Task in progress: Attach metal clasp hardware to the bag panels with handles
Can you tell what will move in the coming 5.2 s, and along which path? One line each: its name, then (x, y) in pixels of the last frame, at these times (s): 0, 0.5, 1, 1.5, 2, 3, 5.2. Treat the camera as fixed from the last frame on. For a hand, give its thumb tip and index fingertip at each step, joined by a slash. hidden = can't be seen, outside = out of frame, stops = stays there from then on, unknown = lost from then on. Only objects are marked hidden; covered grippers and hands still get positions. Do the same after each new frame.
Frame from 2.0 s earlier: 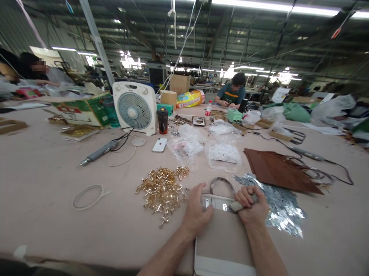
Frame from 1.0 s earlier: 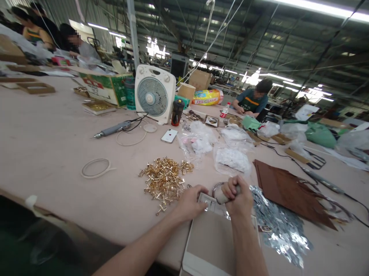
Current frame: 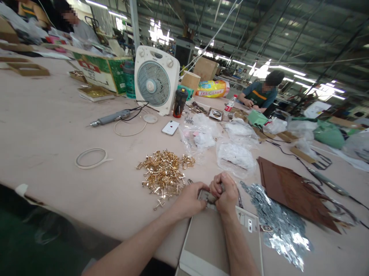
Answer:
grey cylindrical metal pressing tool: (214, 195) (212, 209) (216, 214) (211, 203) (208, 206) (313, 253) outside
beige bag panel with handle: (216, 242) (219, 249) (217, 251) (217, 249) (217, 249) (232, 238) (220, 239)
left hand: (204, 204)/(211, 194) (211, 217)/(215, 205) (216, 224)/(216, 207) (215, 219)/(214, 206) (215, 220)/(213, 206) (212, 205)/(214, 188) outside
right hand: (223, 173)/(218, 184) (213, 198)/(209, 209) (238, 204)/(224, 213) (222, 184)/(215, 197) (224, 187)/(219, 202) (329, 236)/(306, 238) (233, 238)/(227, 232)

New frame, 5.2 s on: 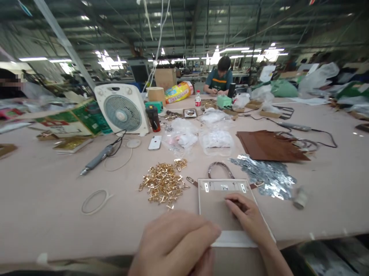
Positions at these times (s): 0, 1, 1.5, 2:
left hand: (200, 248)/(211, 239) (219, 234)/(220, 223) (129, 206)/(128, 195) (98, 211)/(102, 202)

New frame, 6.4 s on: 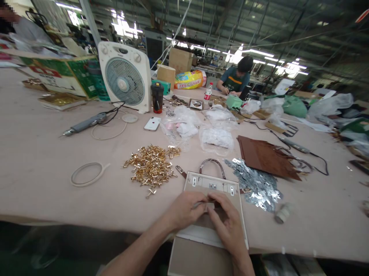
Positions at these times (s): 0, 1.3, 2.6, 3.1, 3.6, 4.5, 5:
masking tape roll with long loose strip: (206, 205) (200, 210) (202, 206) (201, 205) (202, 204) (186, 219) (178, 229)
left hand: (205, 207)/(211, 209) (199, 207)/(200, 214) (204, 202)/(202, 212) (203, 201)/(202, 210) (206, 199)/(202, 210) (198, 212)/(205, 182) (199, 208)/(203, 211)
right hand: (212, 208)/(209, 197) (206, 206)/(202, 205) (240, 188)/(238, 192) (233, 185)/(233, 190) (230, 183)/(230, 181) (203, 207)/(197, 197) (206, 207)/(201, 208)

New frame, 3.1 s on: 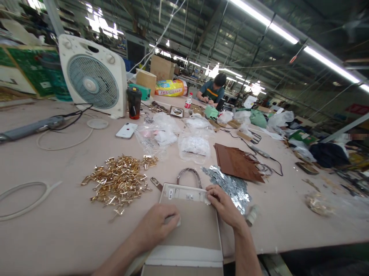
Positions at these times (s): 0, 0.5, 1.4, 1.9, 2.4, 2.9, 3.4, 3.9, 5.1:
masking tape roll with long loose strip: (176, 222) (177, 221) (158, 243) (147, 257) (145, 259) (146, 257) (142, 261) (151, 259) (160, 245)
left hand: (178, 217)/(176, 228) (181, 214)/(176, 228) (172, 231)/(182, 195) (173, 227)/(177, 229) (173, 225)/(175, 233) (175, 226)/(178, 234) (172, 227)/(174, 237) (178, 231)/(180, 238) (179, 224)/(182, 233)
right hand: (209, 195)/(209, 201) (206, 193)/(207, 190) (177, 225)/(172, 214) (181, 224)/(176, 226) (180, 222)/(177, 228) (179, 225)/(175, 220) (179, 225)/(176, 229) (205, 205)/(201, 204) (190, 193)/(190, 186)

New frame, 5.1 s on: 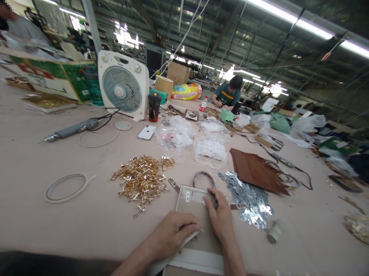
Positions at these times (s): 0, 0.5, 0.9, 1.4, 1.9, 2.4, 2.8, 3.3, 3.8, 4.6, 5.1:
masking tape roll with long loose strip: (182, 245) (179, 243) (154, 274) (152, 273) (156, 265) (157, 269) (158, 269) outside outside (150, 274) (169, 248)
left hand: (200, 227)/(201, 237) (197, 223)/(200, 216) (193, 226)/(195, 197) (188, 238)/(199, 209) (190, 227)/(189, 235) (188, 226)/(189, 233) (191, 224)/(192, 232) (194, 246)/(199, 246) (192, 245)/(198, 247) (193, 247)/(198, 251) (181, 211)/(185, 209)
right hand: (208, 197)/(207, 190) (211, 194)/(206, 190) (216, 207)/(214, 199) (195, 231)/(190, 230) (194, 227)/(191, 230) (196, 227)/(193, 233) (223, 217)/(220, 215) (200, 197)/(198, 197) (189, 193)/(187, 196) (187, 189)/(186, 189) (206, 198)/(202, 195)

